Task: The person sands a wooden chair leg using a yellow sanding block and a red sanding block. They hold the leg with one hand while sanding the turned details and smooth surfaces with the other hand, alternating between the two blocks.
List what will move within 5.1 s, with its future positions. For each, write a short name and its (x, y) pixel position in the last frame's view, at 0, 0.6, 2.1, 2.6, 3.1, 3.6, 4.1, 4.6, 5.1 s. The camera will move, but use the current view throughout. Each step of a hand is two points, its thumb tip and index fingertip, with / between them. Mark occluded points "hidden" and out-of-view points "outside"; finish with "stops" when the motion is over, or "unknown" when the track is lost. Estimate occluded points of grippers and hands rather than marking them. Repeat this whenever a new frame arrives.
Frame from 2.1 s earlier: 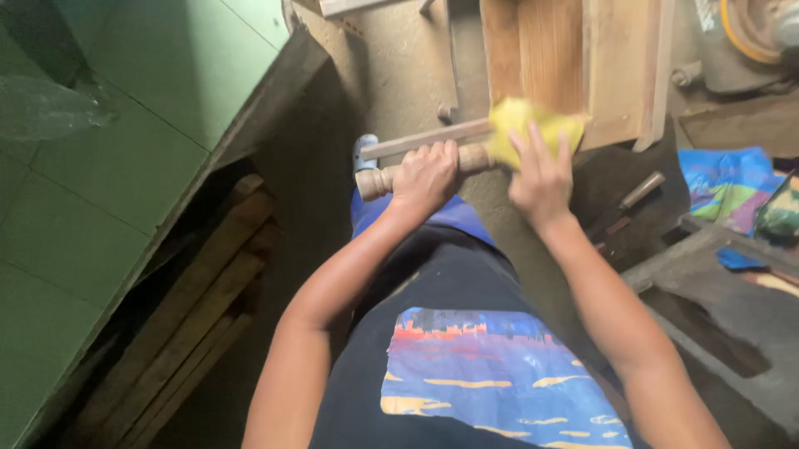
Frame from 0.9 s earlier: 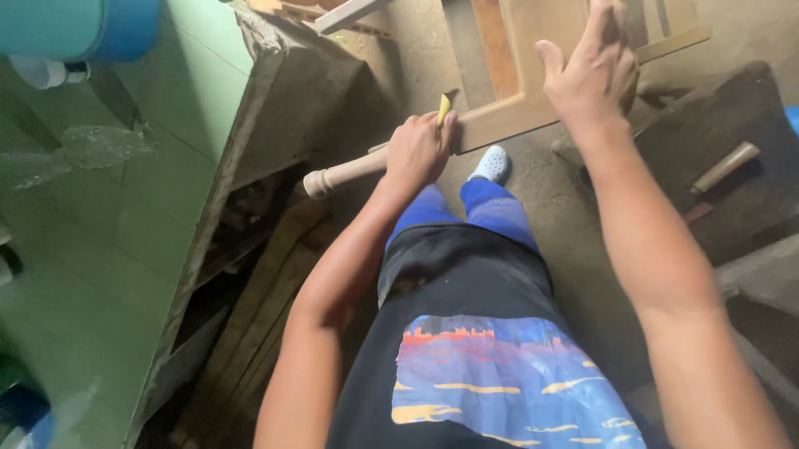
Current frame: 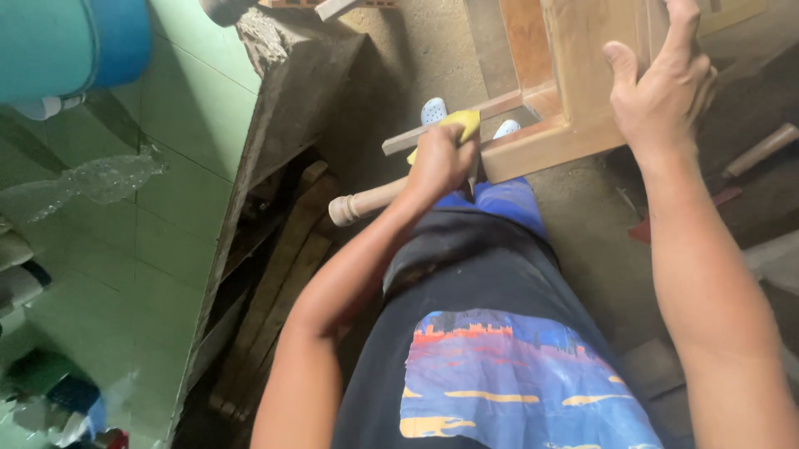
wooden chair frame with turned leg: (577, 87) (587, 84) (579, 102) (576, 101) (577, 152) (566, 119) (529, 131) (516, 122) (522, 126)
yellow sandpaper sheet: (454, 127) (401, 160) (443, 161) (448, 171) (340, 219) (524, 190) (492, 232) (450, 157) (461, 168)
left hand: (473, 140)/(456, 157) (414, 206)/(414, 188) (452, 199)/(452, 173) (450, 208)/(460, 187) (343, 240)/(341, 225) (434, 227)/(414, 182) (404, 204)/(397, 190) (400, 201)/(394, 189) (403, 208)/(393, 190)
right hand: (615, 44)/(674, 0) (619, 41)/outside (615, 47)/(667, 33) (611, 47)/(664, 46) (622, 124)/(705, 54) (547, 201)/(520, 178) (485, 252)/(485, 234) (436, 178)/(429, 160) (455, 190)/(451, 185)

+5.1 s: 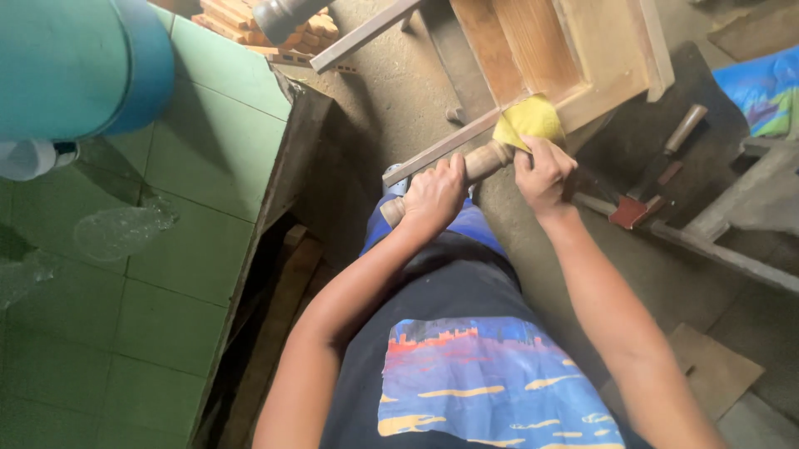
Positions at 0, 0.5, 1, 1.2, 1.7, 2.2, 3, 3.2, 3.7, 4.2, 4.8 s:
wooden chair frame with turned leg: (574, 75) (569, 80) (572, 80) (565, 83) (562, 87) (569, 90) (556, 80) (558, 84) (563, 75) (574, 82) (594, 75)
yellow sandpaper sheet: (529, 123) (542, 134) (547, 136) (561, 169) (499, 118) (515, 118) (514, 132) (515, 142) (555, 146) (513, 147) (616, 183)
left hand: (464, 189)/(455, 172) (457, 180)/(453, 169) (456, 181)/(454, 172) (456, 177)/(453, 170) (456, 175)/(451, 171) (455, 177)/(453, 171) (450, 174)/(451, 170) (451, 174)/(450, 171) (454, 174)/(453, 171) (464, 181)/(456, 167) (503, 174)/(500, 140)
right hand: (526, 146)/(522, 142) (540, 159)/(528, 153) (544, 162)/(537, 155) (572, 161)/(575, 160) (496, 143)/(482, 135) (505, 141)/(492, 132) (519, 158)/(502, 148) (517, 166)/(499, 158) (564, 173)/(553, 167) (496, 174)/(469, 159) (631, 166)/(624, 179)

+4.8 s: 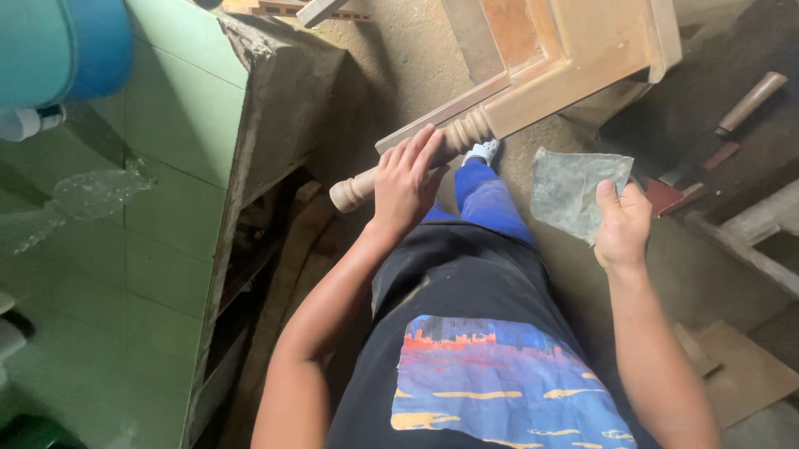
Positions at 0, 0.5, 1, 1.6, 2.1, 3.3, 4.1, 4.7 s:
wooden chair frame with turned leg: (556, 60) (553, 55) (544, 59) (539, 60) (534, 60) (541, 65) (537, 57) (587, 42)
yellow sandpaper sheet: (577, 191) (595, 151) (535, 136) (466, 121) (470, 113) (478, 115) (467, 109) (622, 179)
left hand: (447, 170)/(440, 134) (469, 152)/(465, 137) (436, 170)/(427, 123) (430, 172)/(422, 130) (428, 173)/(417, 136) (424, 169)/(418, 141) (429, 171)/(413, 140) (488, 148)/(479, 106)
right hand: (597, 173)/(587, 187) (596, 161)/(601, 170) (529, 177)/(533, 161) (453, 141)/(439, 121) (457, 130)/(461, 132) (480, 132)/(457, 107) (469, 127)/(449, 103) (611, 177)/(610, 182)

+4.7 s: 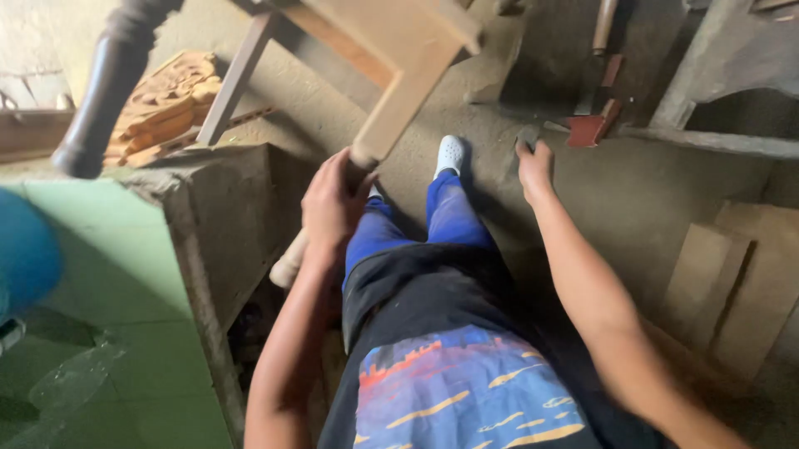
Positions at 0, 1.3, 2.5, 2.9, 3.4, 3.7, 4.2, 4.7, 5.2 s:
wooden chair frame with turned leg: (399, 56) (395, 60) (364, 114) (356, 123) (335, 123) (338, 120) (339, 123) (346, 119) (347, 120)
yellow sandpaper sheet: (528, 136) (557, 67) stops
red sanding block: hidden hidden (360, 206) (365, 212) (324, 179) (321, 163) (329, 177) (385, 194) (327, 166)
left hand: (377, 177)/(347, 148) (382, 181)/(352, 149) (352, 228)/(327, 209) (350, 229)/(324, 211) (354, 225)/(323, 209) (355, 223)/(324, 207) (345, 229)/(319, 210) (350, 228)/(323, 207) (353, 227)/(321, 208)
right hand: (519, 139)/(523, 142) (579, 75)/(585, 74) (354, 212)/(368, 198) (358, 213)/(372, 205) (327, 183)/(343, 184) (329, 168)/(345, 164) (325, 185)/(338, 177) (380, 196)/(394, 193) (320, 166)/(335, 168)

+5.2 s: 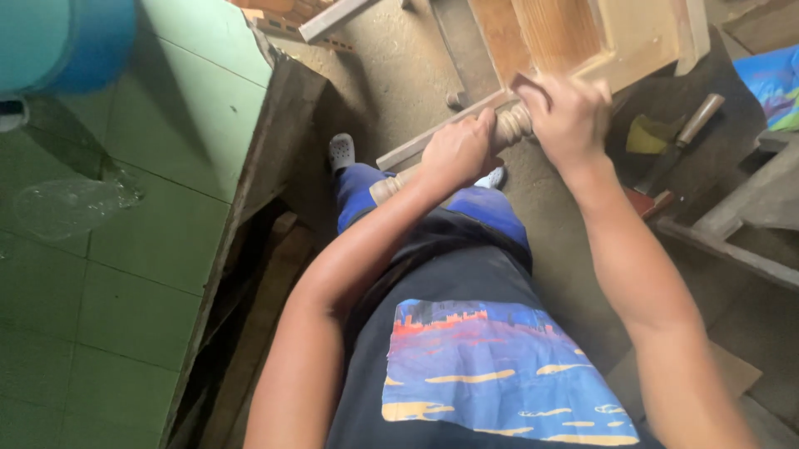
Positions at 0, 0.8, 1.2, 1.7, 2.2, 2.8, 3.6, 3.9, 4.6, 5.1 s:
wooden chair frame with turned leg: (587, 52) (598, 54) (600, 61) (608, 59) (603, 60) (602, 59) (596, 57) (596, 55) (597, 59) (597, 52)
red sanding block: (528, 90) (533, 96) (542, 108) (559, 148) (540, 133) (542, 116) (532, 115) (546, 167) (529, 159) (547, 164)
right hand: (523, 86)/(532, 96) (522, 96)/(541, 96) (538, 116)/(553, 113) (562, 147)/(566, 152) (547, 140)/(546, 124) (555, 130)/(549, 115) (535, 126)/(545, 129) (548, 171)/(551, 177) (525, 154)/(540, 168) (548, 166)/(555, 184)

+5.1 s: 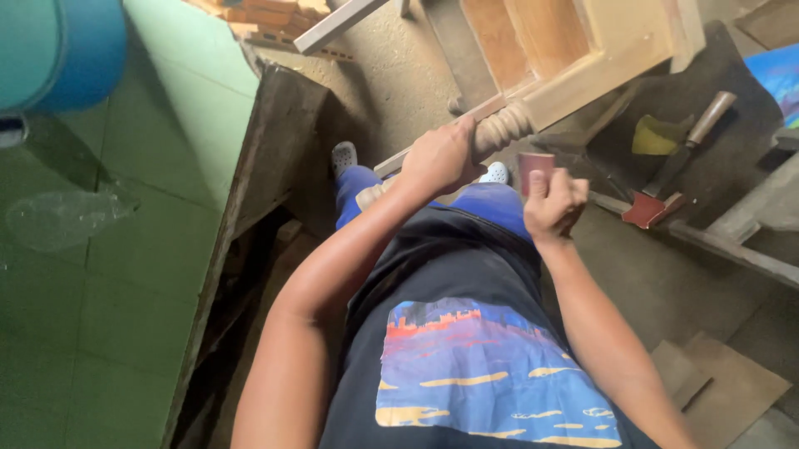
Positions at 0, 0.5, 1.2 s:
red sanding block: (536, 170) (533, 161) (474, 88)
left hand: (483, 172)/(468, 136) (482, 173)/(465, 143) (448, 168)/(440, 157)
right hand: (536, 171)/(545, 190) (526, 168)/(552, 182) (464, 95)/(490, 103)

